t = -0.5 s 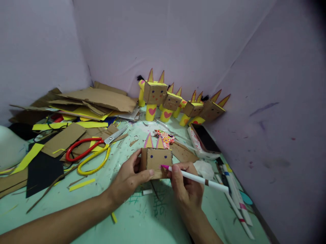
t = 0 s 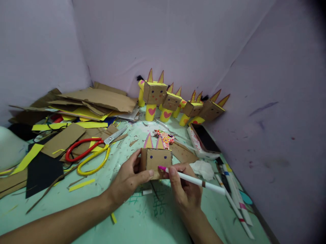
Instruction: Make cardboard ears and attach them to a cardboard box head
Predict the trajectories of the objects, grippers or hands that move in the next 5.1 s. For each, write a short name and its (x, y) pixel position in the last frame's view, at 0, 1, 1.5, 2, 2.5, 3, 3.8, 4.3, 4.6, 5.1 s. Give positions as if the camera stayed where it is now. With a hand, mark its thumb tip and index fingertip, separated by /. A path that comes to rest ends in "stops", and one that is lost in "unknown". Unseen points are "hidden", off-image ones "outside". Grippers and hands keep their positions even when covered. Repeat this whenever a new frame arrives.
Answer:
right hand: (170, 168)/(167, 173) (173, 167)/(169, 173) (172, 169)/(168, 174) (173, 168)/(168, 175) (175, 165)/(172, 173) (172, 167)/(168, 174) (177, 167)/(173, 174) (174, 167)/(169, 175) stops

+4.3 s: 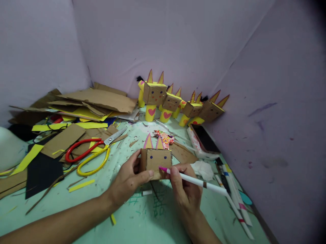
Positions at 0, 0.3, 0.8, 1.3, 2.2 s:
white marker with pink tip: (194, 180) (193, 179) (193, 179) (205, 184) (193, 183)
right hand: (174, 168)/(169, 175) (174, 167)/(169, 174) (174, 167)/(169, 175) (183, 168)/(177, 175) (171, 170)/(169, 177)

